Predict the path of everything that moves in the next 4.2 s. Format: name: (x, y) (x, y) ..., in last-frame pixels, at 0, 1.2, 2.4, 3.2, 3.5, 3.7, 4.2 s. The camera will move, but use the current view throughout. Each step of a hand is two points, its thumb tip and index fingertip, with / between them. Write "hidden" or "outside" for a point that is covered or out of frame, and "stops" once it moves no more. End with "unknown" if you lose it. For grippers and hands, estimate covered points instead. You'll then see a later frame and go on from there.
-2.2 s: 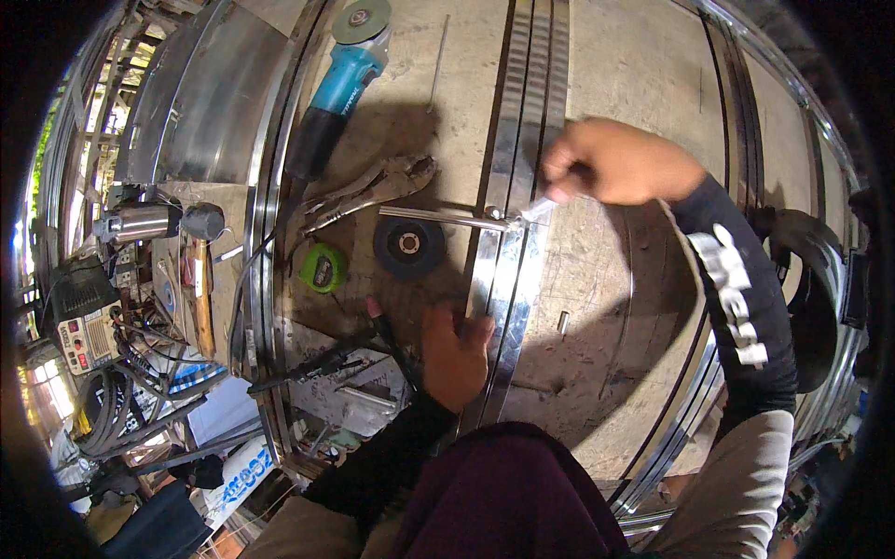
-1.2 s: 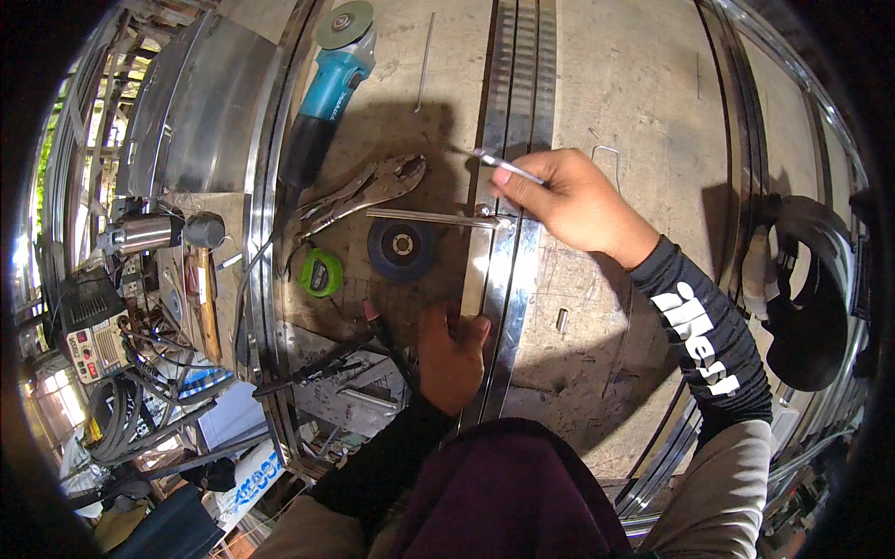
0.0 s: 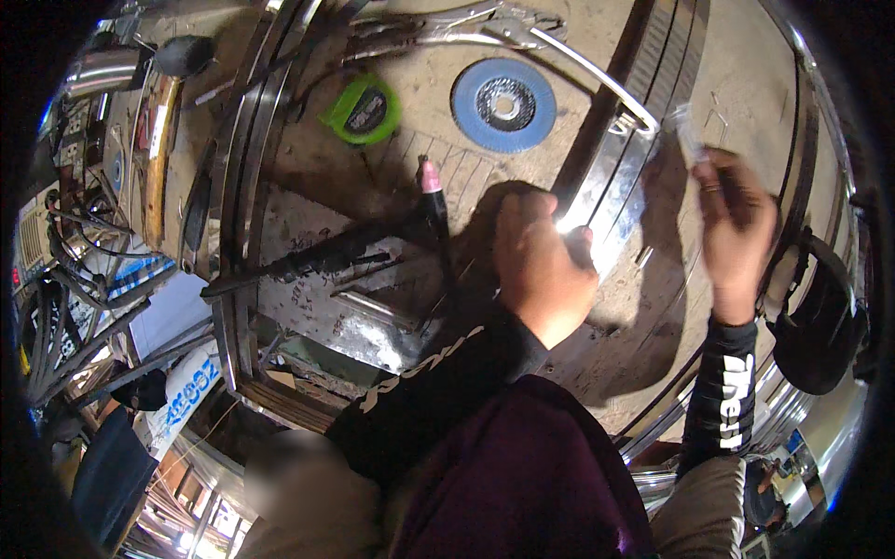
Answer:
small silver wrench: (691, 148) (699, 58) (640, 14) (582, 28) (581, 30) (585, 31) (705, 70)
L-shaped steel rod handle: (597, 73) (643, 64) (619, 55) (598, 73) (601, 75) (594, 72) (610, 78)
left hand: (573, 232)/(554, 206) (573, 230)/(548, 201) (572, 232)/(547, 202) (570, 230)/(549, 203) (569, 229)/(548, 204) (564, 230)/(545, 203) (554, 231)/(534, 206)
right hand: (699, 169)/(696, 158) (667, 63)/(670, 63) (604, 97)/(600, 86) (597, 83)/(620, 74) (598, 91)/(613, 73) (590, 78)/(606, 71) (702, 95)/(694, 85)

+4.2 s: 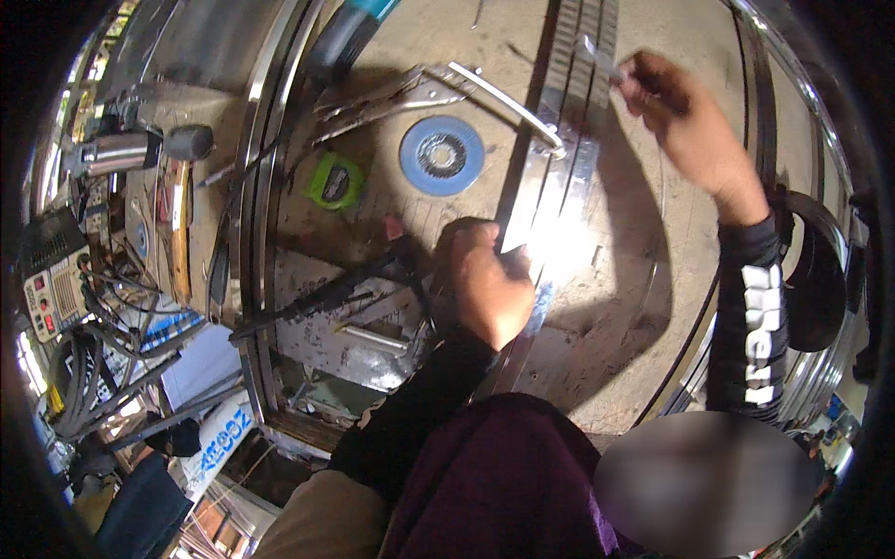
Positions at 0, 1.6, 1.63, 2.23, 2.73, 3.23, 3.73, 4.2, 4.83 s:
small silver wrench: (610, 67) (587, 131) (581, 126) (443, 35) (455, 29) (442, 104) (483, 215) (549, 159) (553, 102)
L-shaped steel rod handle: (509, 102) (509, 102) (509, 102) (476, 103) (525, 97) (466, 117) (494, 148) (522, 184) (522, 184)
left hand: (517, 251)/(496, 232) (496, 259)/(476, 253) (501, 257)/(481, 251) (500, 231)/(476, 238) (525, 232)/(491, 224) (539, 231)/(502, 226) (541, 234)/(504, 227) (530, 247)/(499, 233) (529, 247)/(499, 228)
right hand: (609, 93)/(606, 85) (589, 167)/(588, 168) (583, 169)/(583, 168) (440, 105)/(458, 67) (443, 113)/(450, 91) (461, 141)/(491, 142) (499, 199)/(497, 184) (569, 181)/(545, 158) (563, 79)/(563, 83)

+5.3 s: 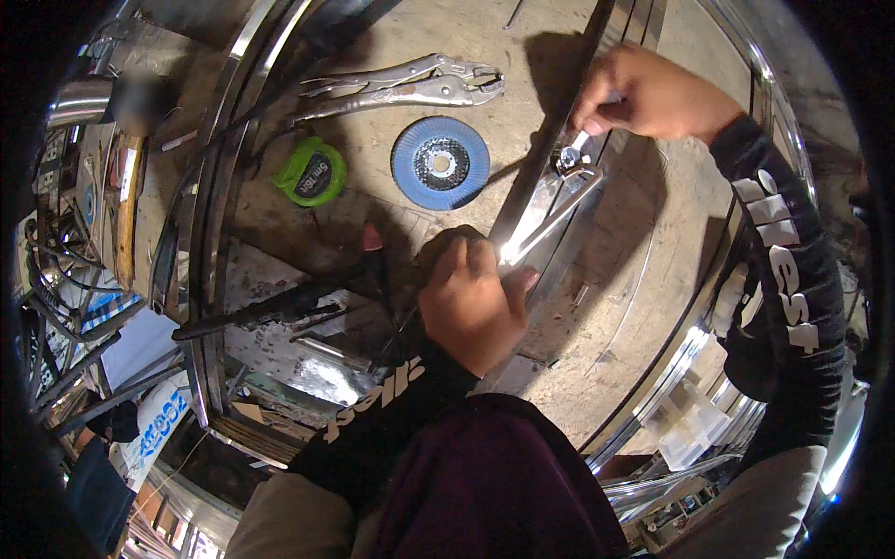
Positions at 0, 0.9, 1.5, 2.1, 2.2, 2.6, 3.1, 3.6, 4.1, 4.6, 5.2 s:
small silver wrench: (585, 133) hidden hidden hidden hidden (586, 146) (559, 141) (575, 131) (559, 156) (565, 141) (572, 125)
right hand: (601, 129)/(600, 129) (541, 154)/(545, 151) (517, 169)/(526, 165) (503, 158)/(507, 146) (510, 146)/(512, 135) (576, 111)/(574, 112) (590, 120)/(598, 117) (576, 111)/(571, 108) (585, 139)/(600, 135) (556, 126)/(556, 132) (589, 113)/(597, 107)

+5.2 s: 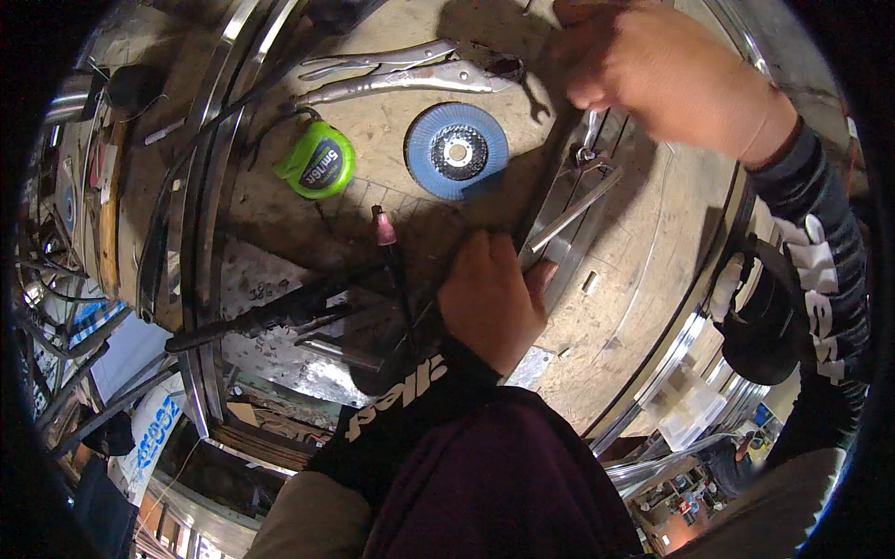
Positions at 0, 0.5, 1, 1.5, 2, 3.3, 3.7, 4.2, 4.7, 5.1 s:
small silver wrench: (596, 119) (596, 121) (595, 123) (608, 102) (617, 85) (607, 134) (647, 102) (634, 100) (622, 98) (623, 124)
right hand: (613, 108)/(621, 103) (593, 114)/(588, 113) (618, 113)/(617, 105) (558, 171)/(550, 169) (614, 110)/(607, 99) (600, 108)/(598, 104) (641, 111)/(643, 103) (563, 125)/(570, 115) (633, 100)/(636, 95) (576, 109)/(571, 111)

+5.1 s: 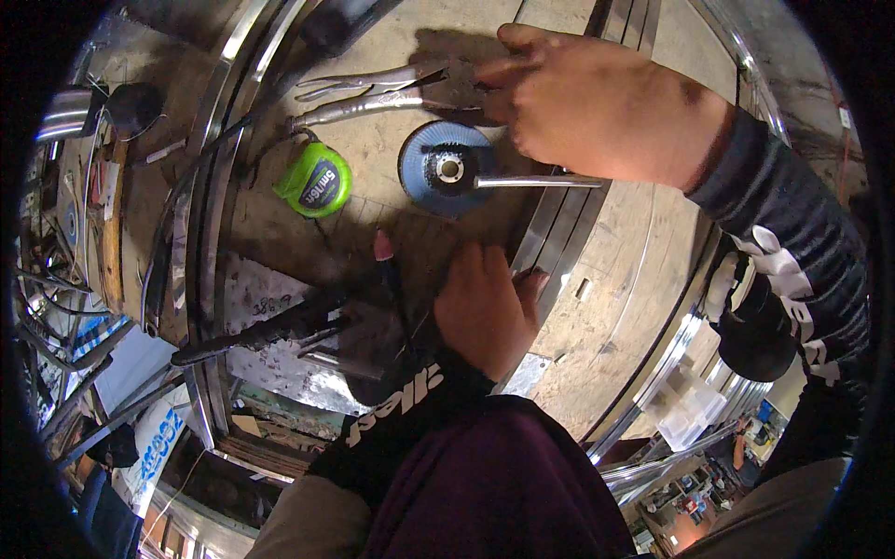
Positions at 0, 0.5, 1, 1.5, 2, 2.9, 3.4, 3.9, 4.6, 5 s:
small silver wrench: (609, 132) (611, 160) (576, 139) (580, 171) (561, 135) (581, 142) (556, 130) (565, 147) (591, 142) (556, 131)
left hand: (539, 274)/(499, 262) (540, 277)/(497, 263) (524, 277)/(485, 256) (490, 273)/(464, 263) (489, 262)/(453, 252) (495, 257)/(458, 254) (490, 256)/(454, 255) (497, 256)/(459, 246) (490, 254)/(455, 249) (486, 248)/(450, 251)
right hand: (562, 120)/(558, 122) (616, 155)/(616, 146) (579, 118)/(577, 112) (607, 174)/(602, 165) (585, 125)/(573, 115) (604, 140)/(595, 132) (575, 121)/(563, 111) (582, 144)/(572, 135) (606, 154)/(597, 142) (576, 123)/(568, 112)

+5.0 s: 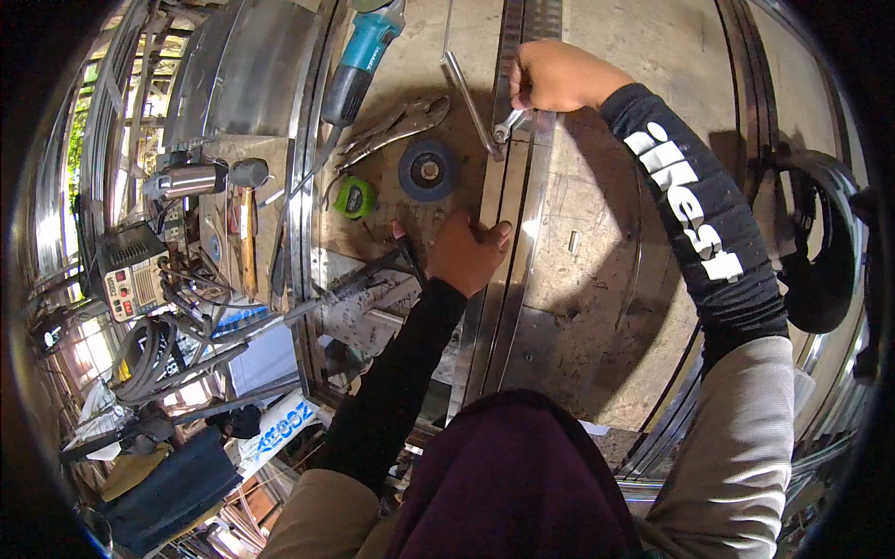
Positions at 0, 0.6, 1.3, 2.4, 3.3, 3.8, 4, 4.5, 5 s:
small silver wrench: (516, 116) (531, 132) (530, 116) (546, 157) (516, 187) (540, 130) (536, 142) (551, 149) (535, 152)
L-shaped steel rod handle: (473, 105) (473, 105) (473, 105) (473, 105) (473, 105) (473, 105) (493, 92) (526, 98) (526, 98)
right hand: (527, 103)/(521, 97) (541, 131)/(554, 126) (534, 108)/(547, 105) (559, 171)/(565, 173) (525, 200)/(536, 210) (552, 131)/(568, 134) (546, 150)/(563, 158) (567, 165)/(566, 170) (548, 166)/(545, 169)

